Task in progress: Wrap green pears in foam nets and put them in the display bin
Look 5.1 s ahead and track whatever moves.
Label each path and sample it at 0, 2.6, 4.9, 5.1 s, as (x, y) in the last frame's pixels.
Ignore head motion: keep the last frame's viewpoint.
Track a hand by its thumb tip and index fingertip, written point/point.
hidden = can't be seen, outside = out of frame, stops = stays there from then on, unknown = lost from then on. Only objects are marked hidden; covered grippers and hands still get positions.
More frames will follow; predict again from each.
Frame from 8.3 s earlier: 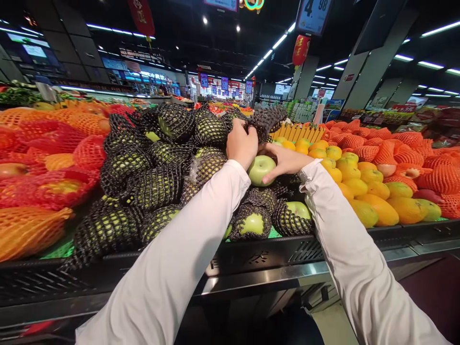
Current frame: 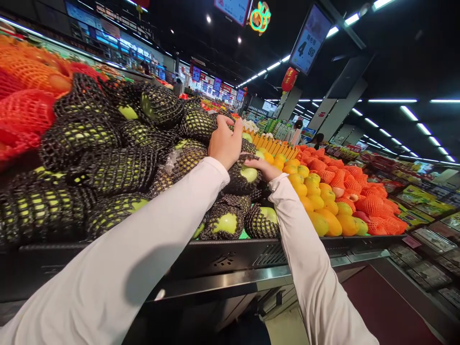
green pear: hidden (272, 151) (293, 147) (285, 142)
left hand: (241, 119)/(234, 122) (266, 161)/(256, 169) unknown
right hand: (244, 161)/(245, 158) (271, 147)/(276, 149) (306, 143)/(287, 145) (297, 136)/(279, 142)

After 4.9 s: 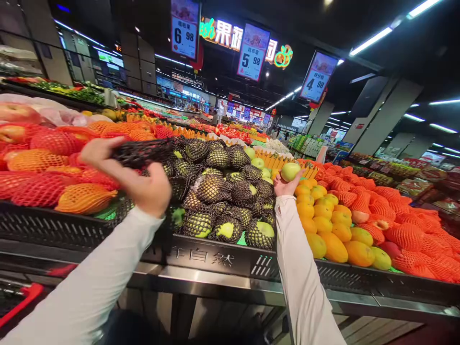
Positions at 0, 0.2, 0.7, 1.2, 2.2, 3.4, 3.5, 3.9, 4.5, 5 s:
green pear: (290, 172) (282, 168) (263, 169) (256, 165) (239, 158) (246, 162) (247, 162) (257, 168) (271, 170) (277, 167)
black foam net: hidden (244, 143) (239, 154) (257, 178) (255, 167) (243, 168) (243, 168) (253, 166) (265, 172) (274, 167)
right hand: (302, 168)/(285, 170) (291, 163)/(278, 167) (252, 173)/(270, 160) (260, 170)/(259, 158) unknown

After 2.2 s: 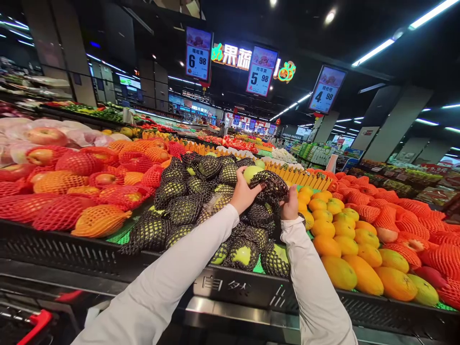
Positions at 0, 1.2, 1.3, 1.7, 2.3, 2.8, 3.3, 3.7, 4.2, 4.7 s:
green pear: (253, 175) (261, 181) (262, 180) (273, 186) (287, 187) (293, 184) (268, 182) (246, 172) (252, 171) (256, 173)
black foam net: (270, 185) (258, 186) (258, 186) (269, 185) (280, 189) (289, 183) (266, 184) (243, 173) (249, 172) (254, 174)
left hand: (263, 184)/(248, 170) (254, 177)/(255, 177) (256, 177)/(256, 175) (265, 181)/(259, 179) (269, 184)/(259, 177) (268, 187)/(261, 172) (264, 195)/(265, 168) (248, 184)/(238, 158) (251, 185)/(246, 159) (254, 186)/(247, 159)

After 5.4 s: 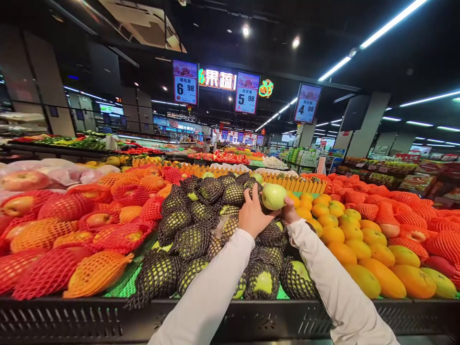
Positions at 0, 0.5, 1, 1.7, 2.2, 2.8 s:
green pear: (273, 196) (269, 198) (252, 192) (254, 193) (257, 196) (264, 198)
left hand: (279, 210)/(258, 186) (278, 210)/(263, 186) (270, 196)/(246, 186) (272, 198)/(247, 188) (272, 200)/(249, 190) (268, 209)/(254, 191)
right hand: (281, 196)/(271, 196) (277, 197)/(263, 201) (266, 207)/(267, 194) (281, 200)/(284, 203) (281, 194)/(276, 181) (259, 208)/(263, 188)

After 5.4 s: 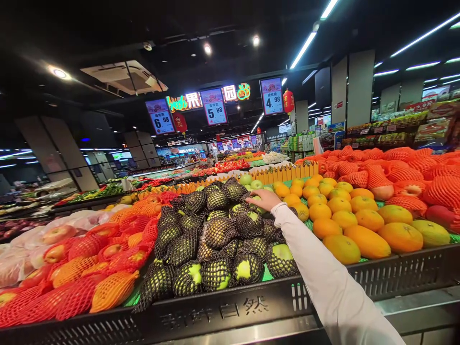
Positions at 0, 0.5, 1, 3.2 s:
black foam net: hidden hidden (179, 185) (242, 180)
orange foam net: hidden hidden (203, 189) (223, 184)
right hand: (246, 199)/(251, 197) (247, 195)/(252, 198) (251, 187)/(253, 193) (249, 187)/(248, 183)

